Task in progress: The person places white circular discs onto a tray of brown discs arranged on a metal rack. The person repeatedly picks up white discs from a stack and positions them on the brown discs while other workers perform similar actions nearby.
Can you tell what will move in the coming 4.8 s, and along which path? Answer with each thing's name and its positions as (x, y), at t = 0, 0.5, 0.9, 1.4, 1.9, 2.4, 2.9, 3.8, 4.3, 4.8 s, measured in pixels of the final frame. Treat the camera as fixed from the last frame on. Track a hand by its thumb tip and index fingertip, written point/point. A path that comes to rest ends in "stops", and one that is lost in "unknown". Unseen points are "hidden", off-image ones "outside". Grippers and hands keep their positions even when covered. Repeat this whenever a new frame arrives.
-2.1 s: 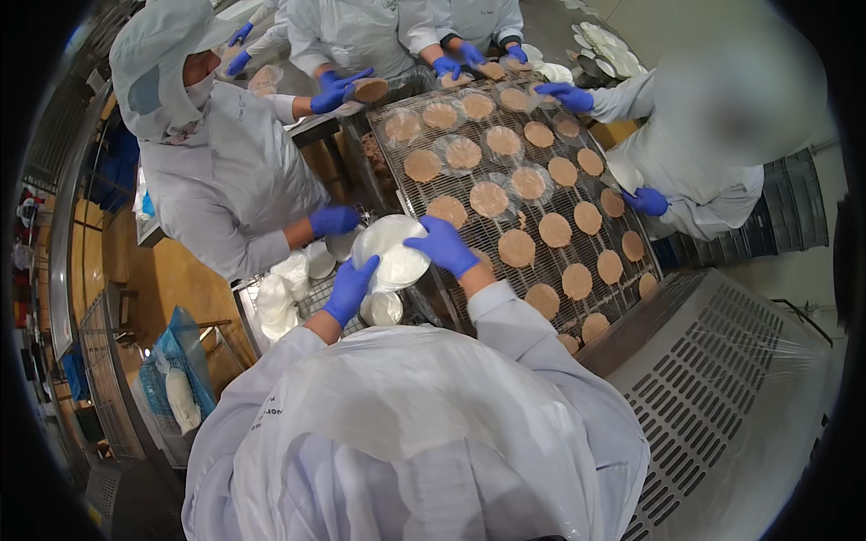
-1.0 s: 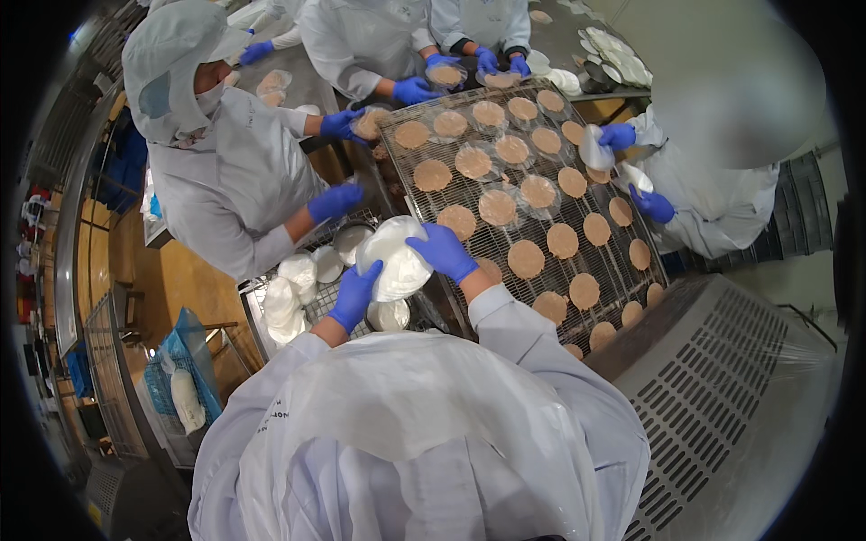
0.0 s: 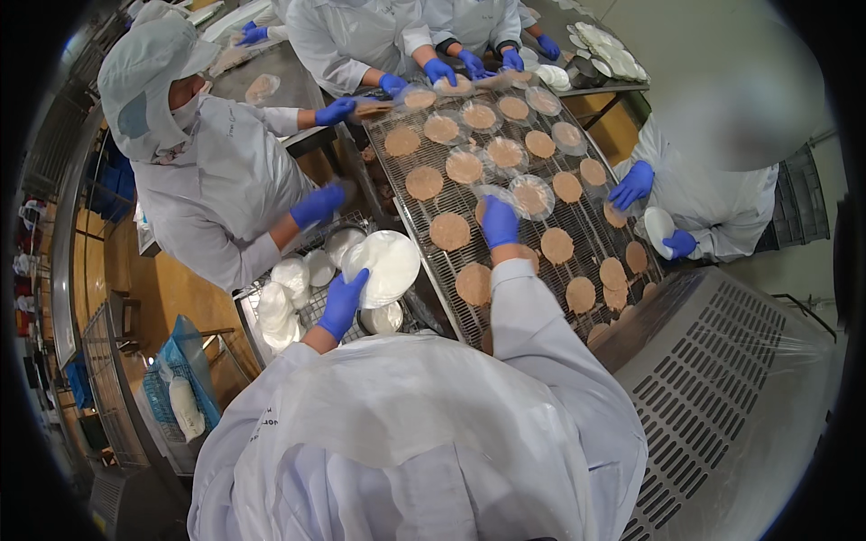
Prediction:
translucent round sheet: (492, 203) (436, 149) (436, 149) (436, 149) (436, 149) (436, 149) (436, 149) hidden hidden hidden
translucent round sheet: hidden hidden (485, 203) (448, 188) (445, 176) (445, 176) (445, 176) (445, 176) (445, 176) hidden
translucent round sheet: hidden hidden hidden hidden hidden hidden (479, 234) (447, 204) stops
translucent round sheet: hidden hidden hidden hidden hidden hidden hidden hidden (491, 228) (486, 136)
right hand: (486, 204)/(487, 202) (516, 189)/(516, 190) (492, 187)/(495, 177) (461, 181)/(462, 181) (560, 205)/(560, 202) (434, 230)/(434, 221) (496, 214)/(494, 215) (441, 232)/(437, 221) (526, 199)/(526, 196) (466, 221)/(470, 207)

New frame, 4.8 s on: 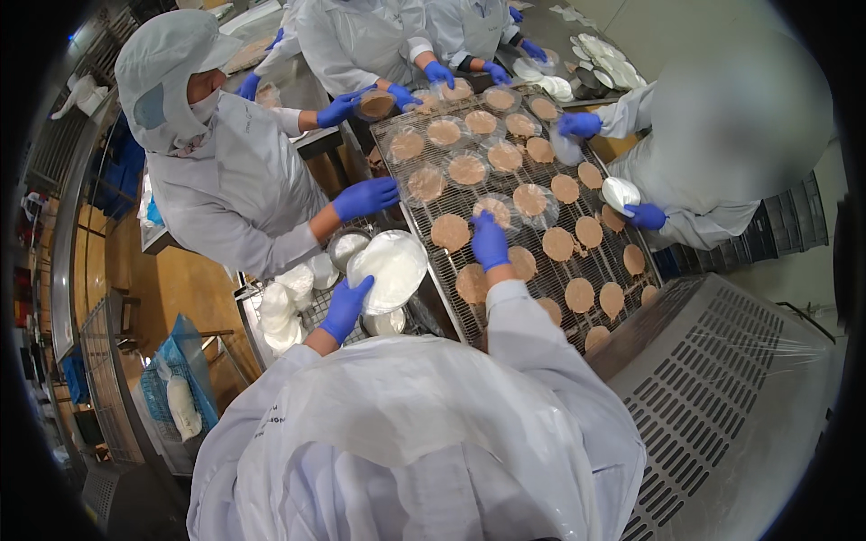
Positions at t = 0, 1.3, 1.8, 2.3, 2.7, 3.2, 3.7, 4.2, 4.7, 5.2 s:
translucent round sheet: (494, 212) (463, 149) (463, 149) (463, 149) hidden hidden hidden hidden hidden hidden
translucent round sheet: hidden (551, 229) (566, 201) (566, 201) (566, 201) (566, 201) (566, 201) (566, 201) hidden hidden
translucent round sheet: hidden hidden hidden (389, 246) (494, 208) (471, 166) (471, 166) (471, 166) (471, 166) hidden
translucent round sheet: hidden hidden hidden hidden hidden hidden (489, 196) (465, 150) stops
translucent round sheet: hidden hidden hidden hidden hidden hidden hidden (462, 172) (501, 190) (476, 152)
right hand: (471, 225)/(475, 212) (543, 230)/(546, 229) (513, 182)/(513, 176) (420, 240)/(419, 232) (505, 205)/(505, 205) (515, 186)/(512, 181) (468, 215)/(466, 206) (502, 201)/(503, 198) (483, 207)/(482, 196) (520, 195)/(523, 196)

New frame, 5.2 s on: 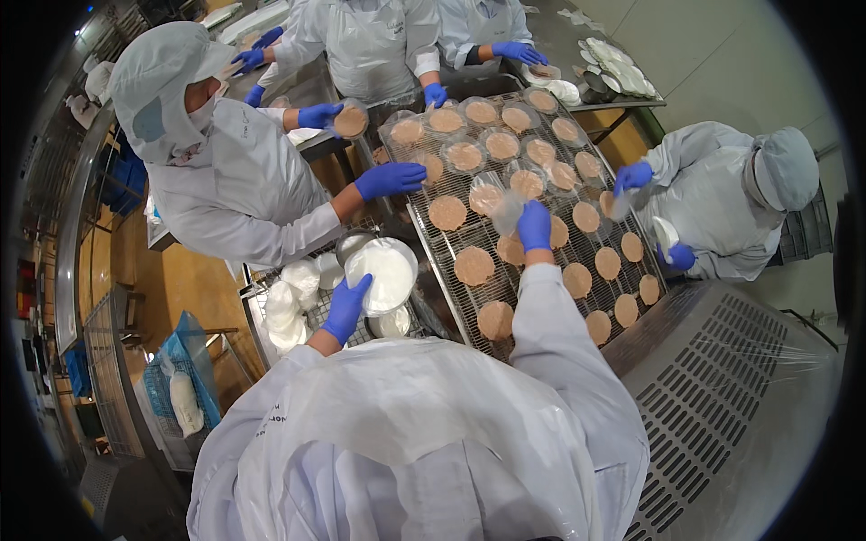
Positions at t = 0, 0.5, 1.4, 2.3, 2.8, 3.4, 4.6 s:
translucent round sheet: (509, 212) (464, 191) hidden hidden hidden hidden hidden
translucent round sheet: hidden hidden (541, 223) (519, 194) (519, 194) (519, 194) hidden
translucent round sheet: hidden hidden hidden (526, 260) (535, 226) stops
translucent round sheet: hidden hidden hidden hidden (508, 239) (494, 212) (494, 212)
right hand: (527, 204)/(529, 204) (476, 190)/(478, 182) (531, 228)/(531, 219) (531, 230)/(533, 222) (480, 243)/(486, 227) (455, 236)/(453, 238) (473, 209)/(477, 207)

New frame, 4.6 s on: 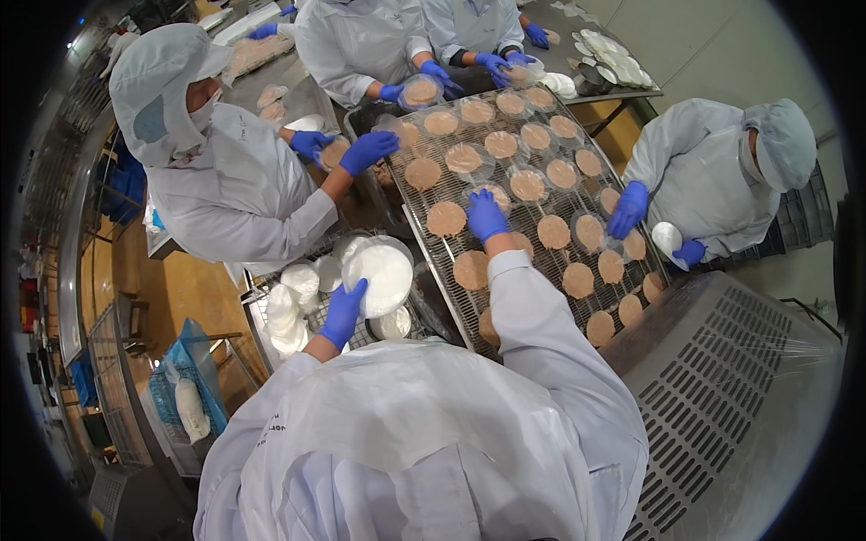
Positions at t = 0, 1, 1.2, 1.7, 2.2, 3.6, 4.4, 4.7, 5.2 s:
stack of white discs: (379, 279) (381, 274) (382, 273) (375, 286) (382, 276) (391, 277) (387, 272) (388, 275) (394, 265)
translucent round sheet: (490, 200) (453, 157) (453, 157) (453, 157) (453, 157) hidden hidden hidden hidden
translucent round sheet: hidden hidden (385, 268) (548, 195) (528, 188) (528, 188) hidden hidden hidden
translucent round sheet: hidden hidden hidden hidden hidden (380, 270) (481, 204) stops
translucent round sheet: hidden hidden hidden hidden hidden hidden hidden (398, 258) (409, 242)
left hand: (366, 285)/(364, 278) (367, 281)/(366, 274) (370, 280)/(368, 272) (364, 286)/(364, 277) (371, 279)/(370, 272) (373, 278)/(373, 271) (370, 279)/(370, 274) (372, 279)/(370, 270) (378, 267)/(379, 262)
right hand: (468, 203)/(472, 201) (484, 215)/(484, 200) (413, 251)/(414, 237) (546, 193)/(542, 192) (439, 232)/(444, 216) (414, 250)/(415, 242) (451, 234)/(452, 222) (413, 244)/(414, 236) (431, 223)/(427, 228)

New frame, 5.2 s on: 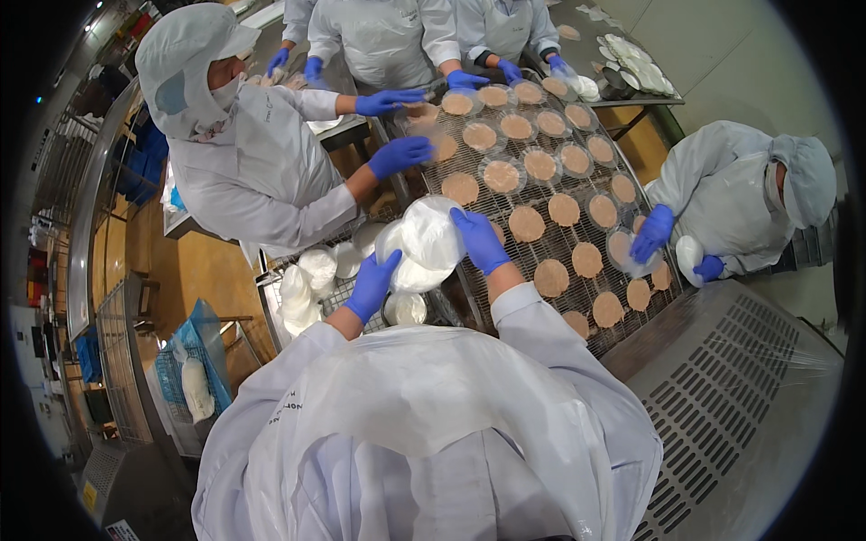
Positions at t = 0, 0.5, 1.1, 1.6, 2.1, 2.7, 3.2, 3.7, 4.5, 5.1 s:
stack of white discs: (414, 254) (411, 255) (403, 262) (386, 274) (390, 281) (393, 271) (420, 258) (411, 275) (415, 321) (430, 270)
translucent round sheet: (433, 231) (427, 224) (482, 193) (484, 168) (472, 140) (472, 140) hidden hidden hidden hidden
translucent round sheet: hidden hidden hidden hidden (494, 203) (487, 155) (487, 155) (487, 155) hidden hidden
translucent round sheet: hidden hidden hidden hidden hidden hidden (417, 241) (569, 210) (543, 178) hidden
left hand: (398, 255)/(399, 250) (383, 246)/(396, 245) (394, 260)/(395, 253) (376, 274)/(378, 266) (379, 280)/(383, 273) (384, 270)/(381, 263) (406, 252)/(405, 243) (398, 270)/(402, 264) (410, 325)/(401, 316) (420, 263)/(419, 257)
right hand: (454, 214)/(449, 219) (445, 223)/(449, 231) (502, 184)/(501, 186) (488, 177)/(487, 170) (510, 217)/(508, 212) (521, 159)/(521, 157) (438, 236)/(442, 235) (561, 213)/(563, 208) (538, 177)/(539, 165) (443, 245)/(446, 232)

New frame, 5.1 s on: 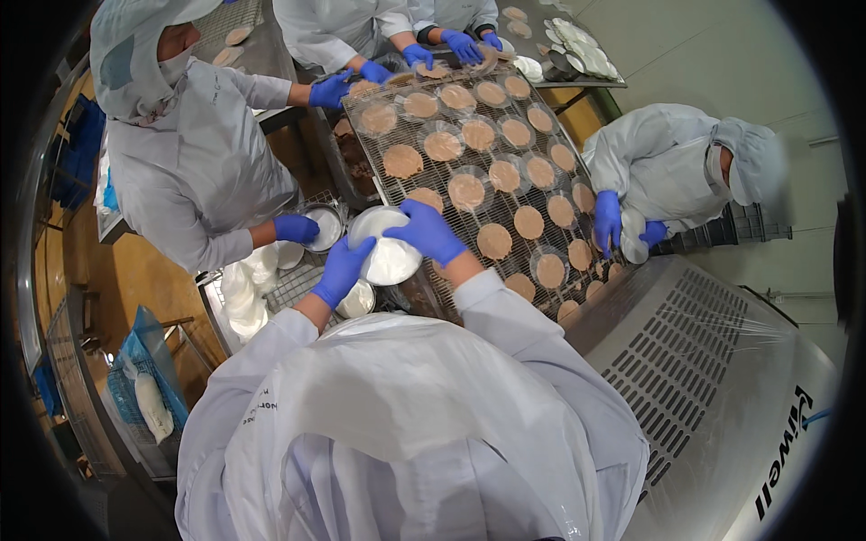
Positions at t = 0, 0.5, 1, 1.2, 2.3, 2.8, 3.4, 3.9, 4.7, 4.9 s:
stack of white discs: (384, 248) (368, 263) (369, 243) (372, 252) (363, 266) (368, 266) (364, 262) (370, 260) stops
translucent round sheet: (380, 237) (549, 189) (528, 225) (528, 225) hidden hidden hidden hidden hidden hidden
translucent round sheet: hidden hidden hidden hidden (382, 236) (508, 202) (491, 170) stops
translucent round sheet: hidden hidden hidden hidden hidden hidden hidden (501, 214) (470, 187) hidden
translucent round sheet: hidden hidden hidden hidden hidden hidden hidden hidden (428, 231) (466, 202)
left hand: (374, 241)/(371, 234) (349, 266)/(348, 268) (350, 251)/(351, 253) (348, 255)/(347, 251) (344, 266)/(344, 263) (350, 267)/(347, 264) (347, 263)/(346, 263) (352, 261)/(351, 260) (353, 252)/(351, 246) (357, 254)/(355, 249)
right hand: (396, 221)/(398, 207) (537, 181)/(538, 182) (396, 229)/(397, 221) (410, 224)/(410, 218) (420, 230)/(420, 228) (498, 215)/(495, 213) (517, 183)/(516, 178) (510, 211)/(504, 209) (441, 208)/(436, 210) (478, 189)/(472, 193)

